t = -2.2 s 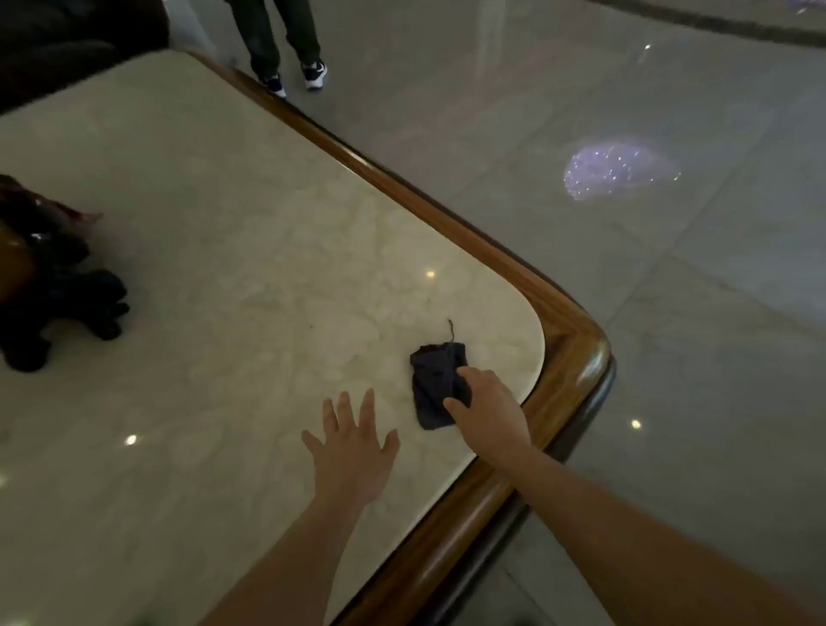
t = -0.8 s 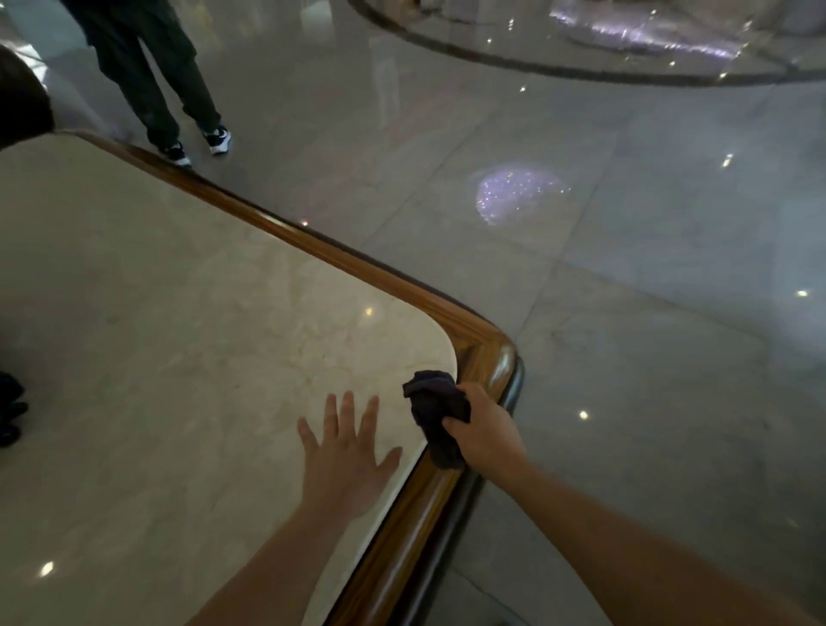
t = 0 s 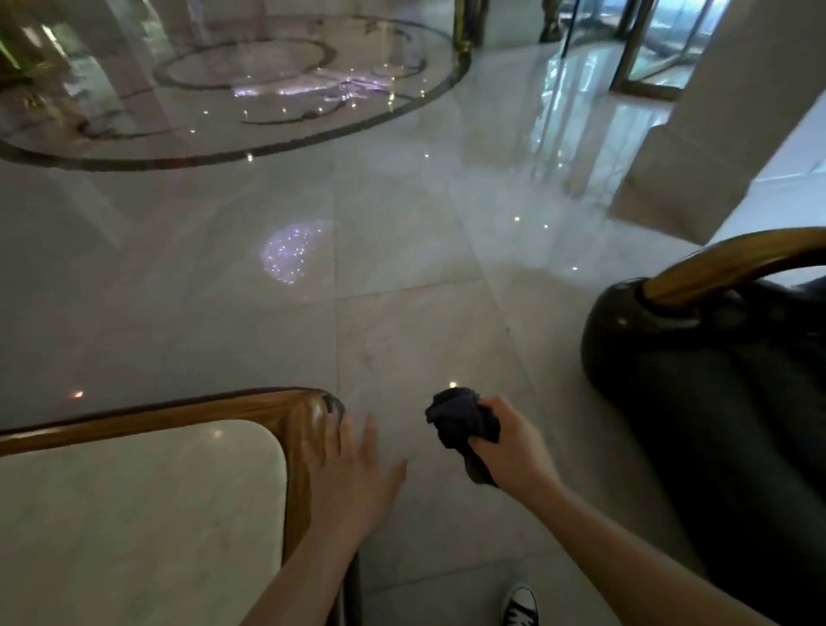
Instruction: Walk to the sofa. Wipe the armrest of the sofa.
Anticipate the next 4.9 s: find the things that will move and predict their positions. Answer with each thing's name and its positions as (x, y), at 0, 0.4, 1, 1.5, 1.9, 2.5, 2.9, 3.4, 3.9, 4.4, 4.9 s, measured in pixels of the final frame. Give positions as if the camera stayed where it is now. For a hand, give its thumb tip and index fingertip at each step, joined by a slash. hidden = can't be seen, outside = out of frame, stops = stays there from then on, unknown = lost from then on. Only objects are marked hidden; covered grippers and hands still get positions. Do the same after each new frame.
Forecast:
dark navy cloth: (465, 430) (672, 391) (785, 340) (770, 268) (782, 258) (776, 241) (719, 257) (717, 254) (748, 248) (741, 247) (757, 247)
left hand: (403, 456)/(369, 410) (582, 395)/(548, 347) (696, 343)/(661, 308) (700, 272)/(681, 248) (710, 267)/(693, 248) (729, 267)/(709, 249) (713, 282)/(696, 257) (717, 286)/(696, 259) (719, 281)/(699, 255) (737, 256)/(722, 241) (735, 259)/(721, 243)
right hand: (474, 438)/(471, 416) (672, 400)/(685, 374) (784, 346)/(801, 327) (767, 275)/(783, 263) (780, 265)/(795, 255) (777, 249)/(786, 239) (722, 265)/(721, 253) (723, 262)/(720, 250) (753, 258)/(757, 244) (742, 258)/(743, 246) (753, 259)/(758, 247)

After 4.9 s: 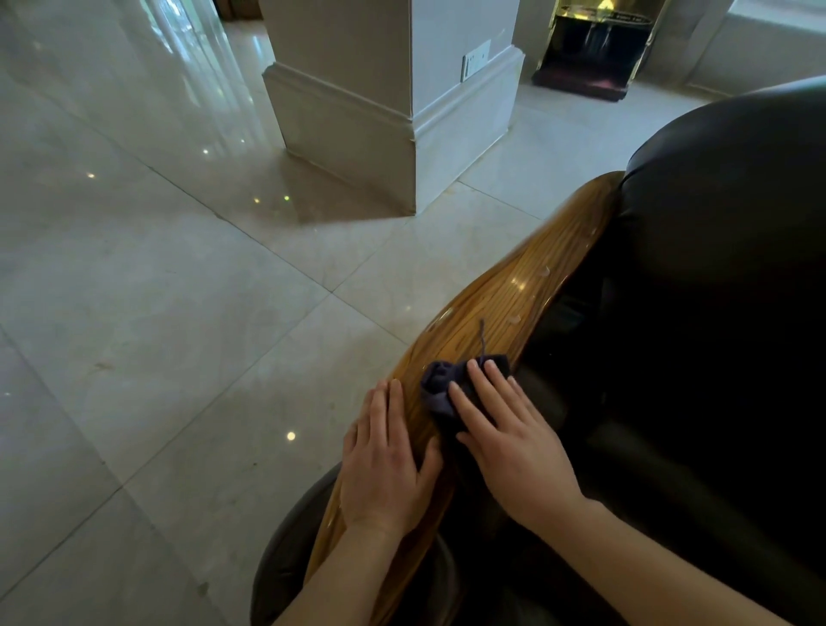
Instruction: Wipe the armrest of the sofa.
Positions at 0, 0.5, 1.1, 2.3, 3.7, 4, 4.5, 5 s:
dark navy cloth: (456, 387) (463, 381) (513, 309) (460, 353) (490, 265) (556, 211) (554, 202) (506, 248)
left hand: (434, 432)/(392, 385) (433, 433)/(391, 384) (430, 433)/(396, 382) (420, 414)/(396, 378) (472, 337)/(452, 317) (477, 330)/(449, 303) (476, 333)/(450, 303) (468, 331)/(445, 305)
right hand: (464, 431)/(458, 384) (478, 411)/(468, 378) (522, 310)/(521, 292) (478, 382)/(468, 345) (498, 281)/(493, 257) (546, 219)/(560, 202) (560, 216)/(562, 205) (496, 262)/(495, 243)

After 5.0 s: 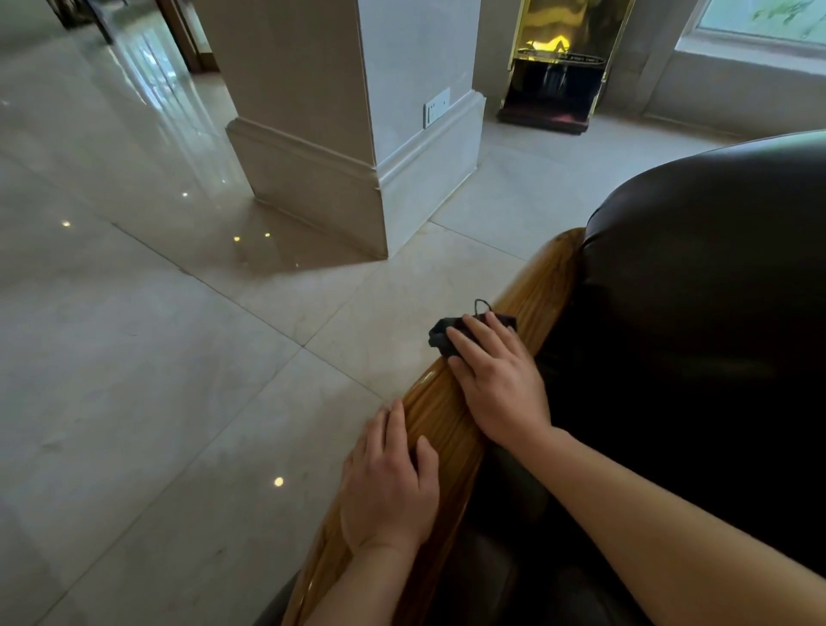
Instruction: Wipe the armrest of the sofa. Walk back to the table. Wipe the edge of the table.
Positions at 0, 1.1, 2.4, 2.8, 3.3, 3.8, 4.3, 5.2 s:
dark navy cloth: (462, 333) (358, 541) outside hidden hidden hidden hidden hidden
left hand: (423, 437)/(400, 400) outside/(284, 616) outside unknown
right hand: (451, 352)/(450, 326) (359, 598)/(339, 545) outside unknown

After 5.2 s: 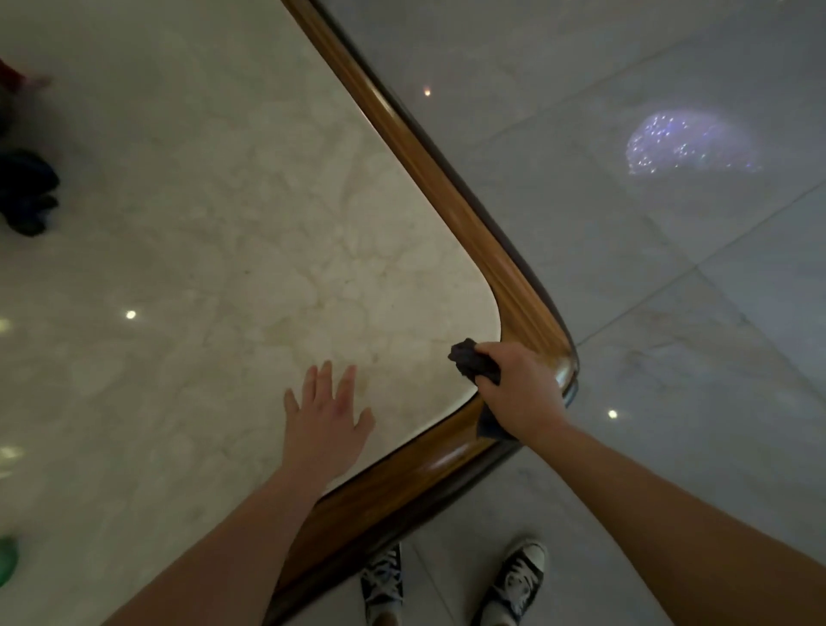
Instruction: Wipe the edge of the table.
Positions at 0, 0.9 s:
dark navy cloth: (481, 377) (453, 351)
left hand: (368, 405)/(347, 361) (393, 394)/(367, 351)
right hand: (478, 376)/(474, 349) (446, 361)/(462, 326)

